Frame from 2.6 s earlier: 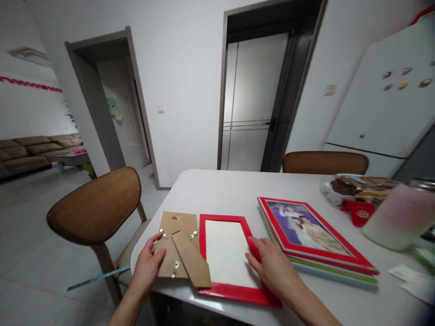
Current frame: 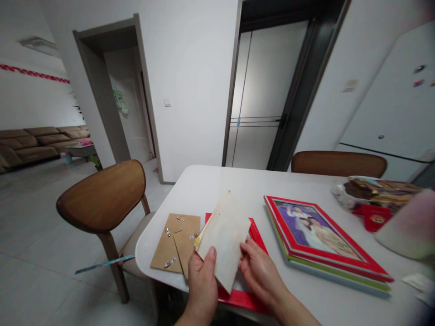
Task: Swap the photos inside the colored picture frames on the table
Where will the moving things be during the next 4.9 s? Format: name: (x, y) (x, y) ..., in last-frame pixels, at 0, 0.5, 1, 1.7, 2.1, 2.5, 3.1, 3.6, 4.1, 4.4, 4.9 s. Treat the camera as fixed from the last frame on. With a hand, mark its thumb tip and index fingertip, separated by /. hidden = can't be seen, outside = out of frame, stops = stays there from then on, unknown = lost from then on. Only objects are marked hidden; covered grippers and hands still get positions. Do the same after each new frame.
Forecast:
brown backing board with stand: (177, 244) (177, 244) (177, 244) (173, 245) (219, 252) (236, 251) (232, 250) stops
photo of couple in red dress and dark suit: (224, 237) (239, 252) (238, 252) (238, 255) (238, 255) hidden hidden hidden hidden hidden hidden
left hand: (209, 244)/(209, 231) (224, 283)/(225, 257) (224, 285)/(231, 267) (159, 282)/(166, 257) (210, 287)/(209, 260) (231, 288)/(229, 263) (239, 308)/(232, 281) (235, 304)/(229, 284) (231, 303)/(227, 285) (231, 304)/(226, 285) (230, 308)/(225, 286)
right hand: (240, 240)/(230, 230) (255, 243)/(243, 230) (251, 240)/(246, 231) (184, 274)/(181, 249) (244, 278)/(233, 254) (262, 281)/(252, 261) (253, 259)/(245, 249) (253, 252)/(247, 250) (242, 294)/(229, 286) (235, 271)/(222, 260) (217, 251)/(210, 248)

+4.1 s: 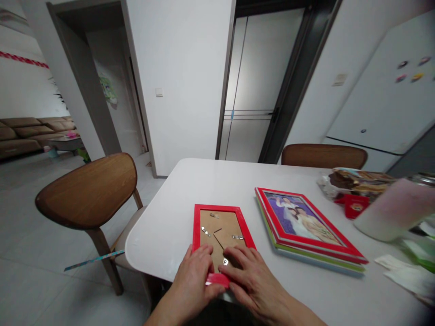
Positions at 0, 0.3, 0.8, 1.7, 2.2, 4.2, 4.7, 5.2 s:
red picture frame: (225, 243) (225, 243) (225, 243) (224, 240) (282, 209) (221, 186) (225, 180) (225, 180)
photo of couple in red dress and dark suit: hidden hidden hidden hidden (256, 203) (221, 184) (222, 183) (224, 181)
stack of colored picture frames: (301, 223) (301, 223) (301, 223) (301, 223) (301, 223) (224, 203) (223, 190) (223, 190)
left hand: (221, 291)/(217, 275) (221, 293)/(217, 275) (220, 296)/(216, 276) (221, 287)/(215, 270) (263, 220)/(226, 190) (206, 179)/(200, 173) unknown
right hand: (232, 282)/(219, 276) (226, 261)/(213, 251) (208, 243)/(202, 240) (244, 207)/(240, 206) (285, 218)/(272, 203) (266, 175)/(264, 166) unknown

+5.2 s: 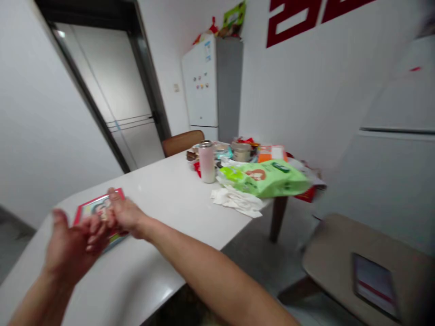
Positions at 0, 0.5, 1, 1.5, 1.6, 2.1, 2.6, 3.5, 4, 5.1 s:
red picture frame: (97, 211) (97, 211) (98, 238) (110, 306) (102, 314) (110, 307) (104, 310) (104, 310) (104, 310) (112, 303)
brown backing board with stand: hidden hidden hidden (82, 320) (80, 325) (101, 311) (99, 311) (99, 311) (99, 311) outside
photo of couple in red dress and dark suit: (99, 211) (99, 211) (98, 235) hidden hidden hidden hidden hidden hidden (112, 301)
right hand: (109, 188)/(111, 221) (58, 228)/(73, 248) (87, 270)/(84, 254) (117, 266)/(135, 240) (115, 278)/(129, 248) (138, 272)/(130, 261) (130, 268)/(129, 268) (99, 270)/(101, 269) outside (119, 271)/(124, 253)

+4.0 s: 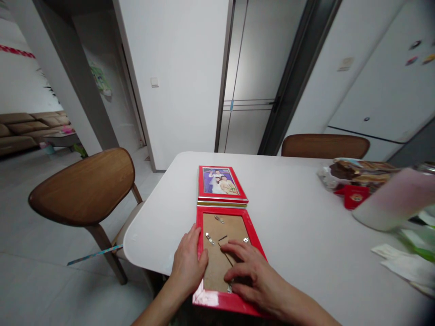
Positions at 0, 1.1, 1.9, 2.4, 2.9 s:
red picture frame: (230, 255) (235, 256) (247, 262) (247, 256) (249, 257)
brown backing board with stand: (228, 252) (181, 244) (162, 240) stops
photo of couple in red dress and dark suit: hidden (233, 253) (243, 249) (201, 247) (206, 249)
left hand: (204, 249)/(202, 226) (170, 228)/(171, 232) (275, 307)/(267, 253) (184, 260)/(178, 242) (196, 286)/(197, 254)
right hand: (237, 288)/(226, 282) (249, 238)/(247, 224) (266, 233)/(267, 214) (271, 235)/(267, 223) (271, 238)/(270, 227)

